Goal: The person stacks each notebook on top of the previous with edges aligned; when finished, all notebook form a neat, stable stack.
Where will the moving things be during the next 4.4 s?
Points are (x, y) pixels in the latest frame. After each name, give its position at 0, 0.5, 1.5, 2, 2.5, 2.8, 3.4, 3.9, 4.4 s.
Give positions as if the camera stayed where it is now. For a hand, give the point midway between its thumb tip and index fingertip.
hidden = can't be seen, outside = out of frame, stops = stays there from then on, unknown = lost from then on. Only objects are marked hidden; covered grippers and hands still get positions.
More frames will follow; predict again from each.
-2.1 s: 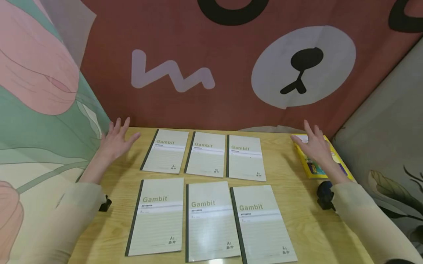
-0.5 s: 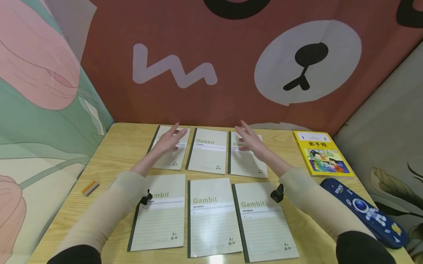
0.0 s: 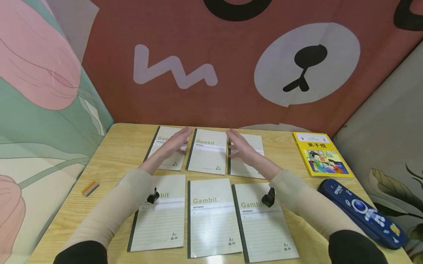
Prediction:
white Gambit notebook: (208, 152) (208, 152) (208, 148) (224, 142) (241, 147) (245, 149) (247, 152) stops
left hand: (191, 128) (196, 129) (195, 139) (210, 132) (224, 139) (228, 142) (229, 146) stops
right hand: (230, 130) (225, 131) (228, 142) (243, 137) (259, 140) (263, 142) (264, 146) stops

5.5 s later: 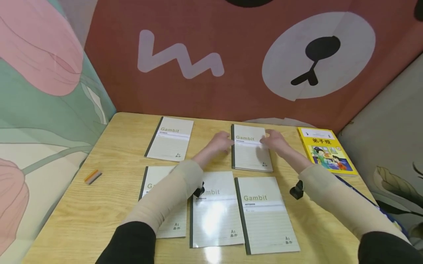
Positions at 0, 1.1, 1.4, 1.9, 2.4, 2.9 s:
white Gambit notebook: (170, 139) (170, 139) (170, 139) (170, 139) (171, 137) (182, 133)
left hand: (233, 141) (159, 125) (155, 127) (160, 128) (159, 130) (168, 125)
right hand: (266, 135) (211, 121) (201, 123) (193, 123) (192, 130) (203, 128)

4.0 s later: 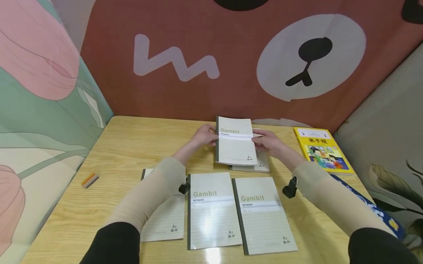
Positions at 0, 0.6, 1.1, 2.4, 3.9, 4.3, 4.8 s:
white Gambit notebook: (235, 141) (249, 143) (250, 144) (249, 144) (245, 140) stops
left hand: (218, 133) (229, 137) (232, 142) (231, 140) (243, 166) (248, 171) (244, 172)
right hand: (253, 134) (264, 137) (265, 139) (266, 145) (275, 155) (274, 169) (276, 173)

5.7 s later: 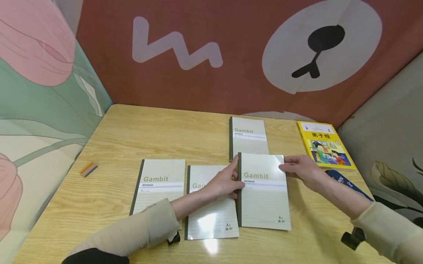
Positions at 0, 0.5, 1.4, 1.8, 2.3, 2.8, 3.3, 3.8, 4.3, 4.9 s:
white Gambit notebook: (263, 191) (265, 172) (255, 135) (252, 132) (250, 135) stops
left hand: (243, 170) (242, 153) (237, 124) (235, 123) (234, 126) (233, 127) (232, 128) (232, 129) (232, 128) (207, 127)
right hand: (281, 163) (281, 144) (273, 123) (270, 123) (267, 128) (265, 131) (265, 132) (264, 133) (264, 131) (264, 127)

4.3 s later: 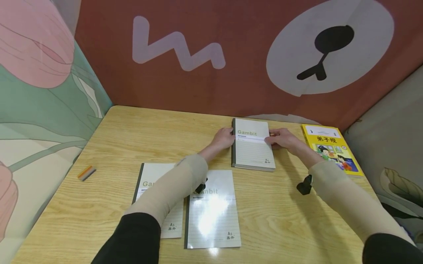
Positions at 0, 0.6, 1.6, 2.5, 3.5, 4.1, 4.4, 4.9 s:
white Gambit notebook: (212, 208) (212, 208) (212, 208) (212, 208) (213, 200) (219, 179) (228, 164) (243, 135)
left hand: (234, 130) (209, 130) (191, 161) (192, 166) (195, 176) (201, 158) (207, 146) (221, 122)
right hand: (268, 134) (268, 131) (236, 173) (233, 179) (235, 178) (244, 161) (253, 149) (264, 126)

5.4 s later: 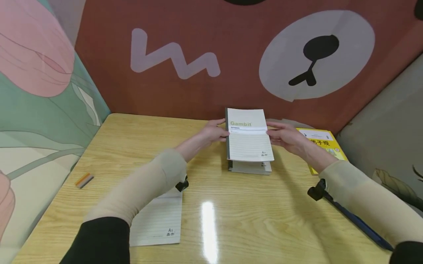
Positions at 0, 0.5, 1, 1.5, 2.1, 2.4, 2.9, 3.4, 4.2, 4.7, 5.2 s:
white Gambit notebook: (249, 135) (252, 140) (251, 143) stops
white Gambit notebook: (158, 215) (158, 215) (158, 215) (158, 215) (158, 215) (158, 215) (158, 215) (158, 215) (158, 215) (158, 215) (163, 204)
left hand: (228, 127) (233, 133) (232, 135) (233, 138) (231, 137) (231, 137) (231, 137) (217, 129) (150, 153) (143, 166) (143, 171)
right hand: (267, 127) (269, 134) (268, 137) (267, 139) (267, 140) (267, 140) (266, 141) (266, 130) (227, 154) (189, 184) (182, 188)

